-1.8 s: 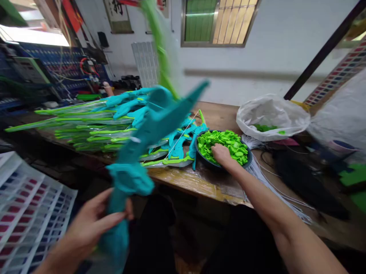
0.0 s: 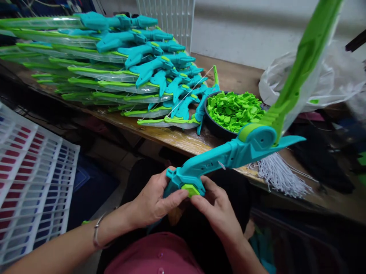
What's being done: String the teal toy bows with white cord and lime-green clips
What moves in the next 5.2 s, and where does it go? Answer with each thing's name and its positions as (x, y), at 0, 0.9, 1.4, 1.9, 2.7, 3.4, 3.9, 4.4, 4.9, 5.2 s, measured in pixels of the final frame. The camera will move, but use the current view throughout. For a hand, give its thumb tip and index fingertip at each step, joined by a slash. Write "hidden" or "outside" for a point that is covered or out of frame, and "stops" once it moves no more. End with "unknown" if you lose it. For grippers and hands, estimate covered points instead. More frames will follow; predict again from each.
teal and green toy bow: (185, 181) (139, 168) (109, 159) (101, 174) (94, 203) (100, 196) (114, 194) (132, 192) (127, 165) (163, 183)
lime-green plastic clip: (190, 190) hidden hidden hidden hidden hidden hidden hidden (118, 172) (163, 185)
lime-green plastic clip: hidden hidden hidden (184, 131) (110, 198) (112, 190) (126, 187) (140, 184) hidden hidden
right hand: (190, 194)/(194, 180) (246, 125)/(241, 124) (222, 106)/(231, 119) (189, 133)/(192, 132) (120, 213)/(106, 220) (113, 219)/(108, 205) (104, 225)/(129, 190) (129, 213)/(142, 196) (233, 155)/(231, 155) (247, 160)/(247, 159)

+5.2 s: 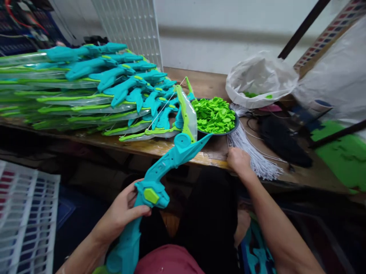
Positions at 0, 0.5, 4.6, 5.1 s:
teal and green toy bow: (152, 193) (147, 197) (180, 220) (190, 223)
lime-green plastic clip: hidden hidden (179, 225) (191, 228)
left hand: (152, 206)/(148, 182) (146, 210)/(148, 198) (133, 212)/(133, 194) (105, 194)/(115, 197)

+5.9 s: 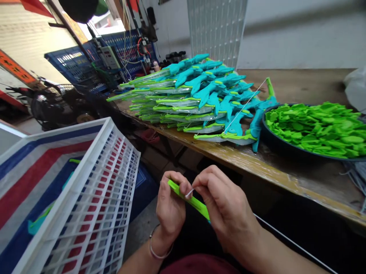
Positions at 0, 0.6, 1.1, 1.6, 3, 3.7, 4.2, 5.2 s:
teal and green toy bow: (196, 204) (171, 190) (171, 192) (173, 179) (200, 247) (200, 240) (205, 247) (207, 252)
white cord: (274, 230) (245, 215) (246, 217) (247, 211) (202, 203) (197, 200) (208, 208) (198, 190)
left hand: (164, 179)/(179, 183) (164, 181)/(174, 189) (161, 184)/(174, 193) (154, 188)/(183, 175) (190, 185)/(191, 188) (190, 183)/(192, 193) (196, 184)/(195, 190) (195, 186)/(195, 194)
right hand: (200, 183)/(193, 193) (187, 183)/(182, 193) (184, 185)/(179, 193) (178, 192)/(173, 186) (185, 183)/(191, 184) (194, 188)/(190, 195) (196, 182)/(200, 187) (196, 193)/(194, 189)

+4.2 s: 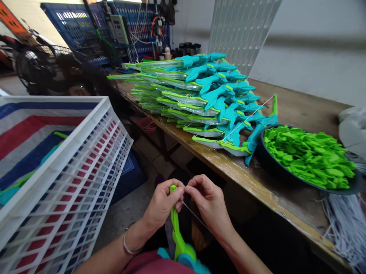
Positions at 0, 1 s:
white cord: (193, 212) (187, 194)
right hand: (187, 185)/(189, 191) (185, 196)/(184, 192)

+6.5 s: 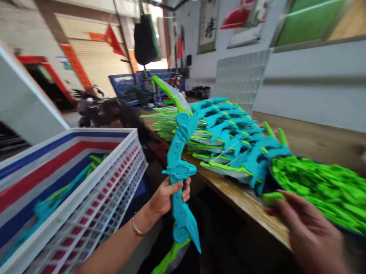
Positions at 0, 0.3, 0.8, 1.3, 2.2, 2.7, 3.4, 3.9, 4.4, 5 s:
teal and green toy bow: (180, 170) (200, 187) (212, 202) (217, 204) (210, 213) (181, 201) (183, 193) (183, 199) (187, 200) (189, 202)
lime-green plastic clip: (273, 198) (223, 210) (230, 215) (224, 210) (216, 221) (176, 202) hidden hidden hidden (183, 206)
lime-green plastic clip: hidden hidden hidden hidden hidden hidden (209, 204) (194, 205) (195, 202) (197, 203)
left hand: (184, 183)/(188, 180) (198, 189)/(204, 196) (212, 204)/(212, 203) (221, 211)/(217, 208) (213, 219)/(206, 217) (179, 190)/(182, 185) (177, 182)/(197, 184) (177, 183)/(197, 206) unknown
right hand: (278, 200)/(273, 192) (226, 211)/(224, 204) (234, 222)/(236, 216) (230, 216)/(230, 214) (218, 229)/(221, 214) (283, 172)/(287, 173) (217, 200)/(211, 198) (201, 205)/(198, 206) (189, 223)/(194, 197) (182, 218)/(199, 223)

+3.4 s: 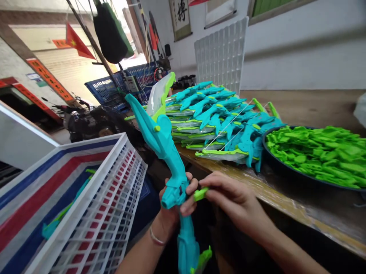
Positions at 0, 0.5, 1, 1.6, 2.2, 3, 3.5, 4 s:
teal and green toy bow: (176, 189) (179, 194) (177, 195) (183, 196) (204, 207) (234, 251) (219, 244) (222, 223)
lime-green plastic clip: hidden hidden hidden (176, 202) (201, 219) (234, 239) (224, 233) (222, 232)
lime-green plastic clip: (201, 194) (186, 199) (186, 196) (192, 195) hidden hidden hidden hidden
left hand: (168, 178)/(190, 176) (170, 179)/(195, 198) unknown
right hand: (208, 189)/(202, 188) (193, 198)/(191, 199) (182, 219)/(184, 191) (178, 214)/(196, 215) (209, 236)/(221, 236) outside outside (299, 259)/outside

